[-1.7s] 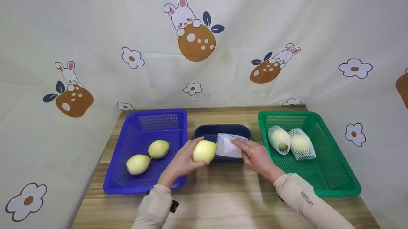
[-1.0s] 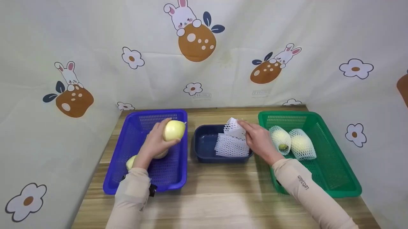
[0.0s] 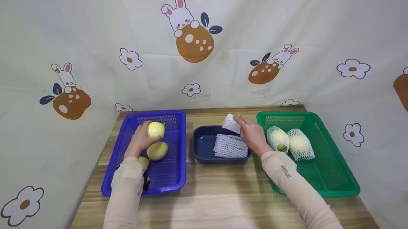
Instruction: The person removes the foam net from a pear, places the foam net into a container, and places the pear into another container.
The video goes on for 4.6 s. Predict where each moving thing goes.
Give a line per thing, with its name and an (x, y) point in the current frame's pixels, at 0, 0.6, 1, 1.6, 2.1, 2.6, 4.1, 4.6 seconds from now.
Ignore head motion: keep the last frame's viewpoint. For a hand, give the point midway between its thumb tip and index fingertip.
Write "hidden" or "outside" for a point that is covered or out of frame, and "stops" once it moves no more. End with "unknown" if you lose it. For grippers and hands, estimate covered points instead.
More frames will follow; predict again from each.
yellow pear: (156, 130) (157, 137) (159, 138) (159, 155) (160, 159) (162, 160) (154, 164) (154, 164)
white foam net: (232, 124) (227, 126) (224, 132) (227, 137) (227, 139) (228, 140) (227, 141) (232, 142)
left hand: (154, 131) (155, 140) (157, 141) (158, 154) (158, 156) (158, 159) (169, 137) (181, 139)
right hand: (235, 122) (230, 126) (227, 131) (226, 142) (224, 143) (225, 146) (229, 139) (240, 128)

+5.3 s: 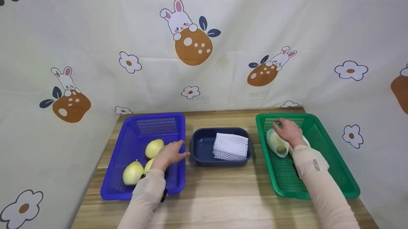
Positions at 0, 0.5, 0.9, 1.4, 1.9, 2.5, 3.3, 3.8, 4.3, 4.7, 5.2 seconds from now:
yellow pear: (277, 143) (276, 142) (276, 142) (275, 142) (274, 142) (273, 143) (275, 126) (260, 124) (236, 143) (229, 159) (224, 172)
white foam net: (275, 141) (274, 141) (274, 141) (273, 140) (273, 140) (271, 141) (272, 128) (256, 124) (233, 142) (226, 158) (221, 170)
left hand: (184, 149) (185, 152) (185, 150) (185, 151) (185, 152) (185, 152) (185, 152) (186, 152) (186, 153) (187, 154) (201, 161)
right hand: (271, 125) (266, 134) (269, 137) (272, 143) (271, 143) (270, 144) (271, 127) (255, 126) (233, 146) (226, 162) (222, 175)

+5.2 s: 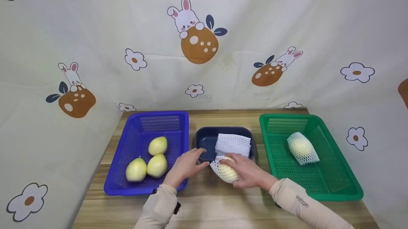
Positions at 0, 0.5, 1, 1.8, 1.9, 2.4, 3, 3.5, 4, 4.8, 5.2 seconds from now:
yellow pear: (227, 170) (224, 176) stops
white foam net: (224, 169) (222, 175) (220, 178) (222, 178) (222, 177) (222, 177) (223, 178) (224, 178) (226, 179) stops
left hand: (205, 159) (213, 176) (213, 180) (213, 180) (213, 179) (212, 177) (213, 177) (211, 174) (213, 176) (215, 177) (216, 178)
right hand: (224, 174) (221, 180) (220, 183) (222, 181) (221, 181) (222, 182) (226, 181) (228, 180) (229, 182) (223, 182) (226, 183)

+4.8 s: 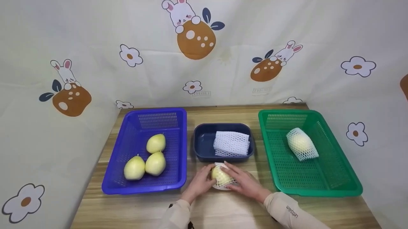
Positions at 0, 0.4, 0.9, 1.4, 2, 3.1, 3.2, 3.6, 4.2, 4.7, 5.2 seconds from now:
yellow pear: (221, 176) (221, 176) (220, 175) (220, 175) (221, 175) (220, 174) (219, 174) (218, 172) (217, 171) (210, 162) (193, 140)
white foam net: (225, 177) (226, 178) (226, 178) (226, 179) (227, 179) (228, 180) (228, 179) (231, 176) (233, 174) (229, 162) (231, 142)
left hand: (214, 174) (215, 176) (216, 176) (215, 176) (216, 176) (218, 177) (218, 176) (217, 174) (215, 173) (209, 162) (192, 141)
right hand: (222, 179) (225, 180) (227, 180) (226, 178) (226, 179) (227, 178) (228, 178) (231, 176) (234, 173) (235, 163) (236, 145)

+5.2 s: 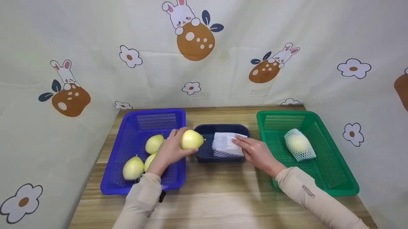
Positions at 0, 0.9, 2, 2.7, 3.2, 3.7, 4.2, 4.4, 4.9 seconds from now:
yellow pear: (192, 140) (172, 124) (169, 139) (169, 147) (168, 151) (168, 154) (168, 155) (165, 156) (163, 156)
white foam net: (230, 142) (226, 121) (226, 125) (225, 133) (226, 136) (226, 138) (226, 138) (227, 139) (230, 143)
left hand: (191, 141) (171, 124) (167, 140) (166, 146) (166, 149) (165, 151) (167, 149) (168, 147) (173, 135)
right hand: (235, 145) (229, 121) (228, 126) (225, 135) (224, 137) (225, 140) (226, 139) (228, 138) (237, 131)

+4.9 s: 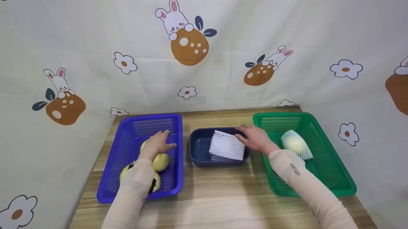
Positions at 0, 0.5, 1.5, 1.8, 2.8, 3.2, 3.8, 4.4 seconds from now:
yellow pear in white foam net: (296, 145) (296, 145) (296, 145) (292, 146) (292, 144) (291, 144) (289, 145) (282, 133)
left hand: (170, 140) (177, 139) (183, 171) stops
right hand: (233, 134) (249, 126) (280, 128) (282, 132) (287, 145) (287, 146) (285, 145) (279, 134)

